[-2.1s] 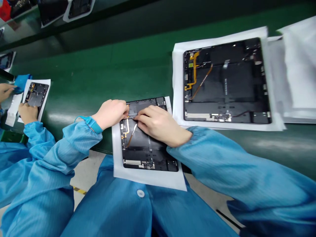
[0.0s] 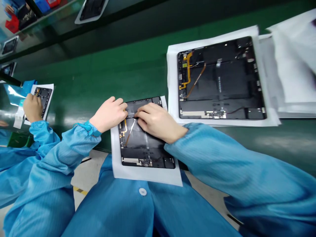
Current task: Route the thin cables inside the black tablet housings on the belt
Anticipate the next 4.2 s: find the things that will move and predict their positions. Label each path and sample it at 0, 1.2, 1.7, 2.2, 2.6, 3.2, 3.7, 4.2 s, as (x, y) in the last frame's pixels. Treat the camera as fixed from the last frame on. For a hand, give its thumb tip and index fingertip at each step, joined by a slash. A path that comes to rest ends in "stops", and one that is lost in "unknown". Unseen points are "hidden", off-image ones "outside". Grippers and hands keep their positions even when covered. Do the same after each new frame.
thin black cable: (131, 117) (124, 131) (122, 131) (121, 128) (121, 127) (122, 128) (121, 122) (121, 121)
left hand: (124, 113)/(120, 117) (121, 140)/(117, 144) (118, 140)/(117, 143) (118, 133)/(118, 135) (118, 133)/(117, 135) (120, 136)/(118, 137) (121, 134)/(117, 135) (120, 129)/(117, 130)
right hand: (137, 117)/(133, 119) (126, 133)/(121, 136) (124, 129)/(119, 132) (123, 124)/(119, 127) (123, 124)/(120, 128) (123, 125)/(120, 128) (123, 118)/(120, 122) (121, 119)/(120, 121)

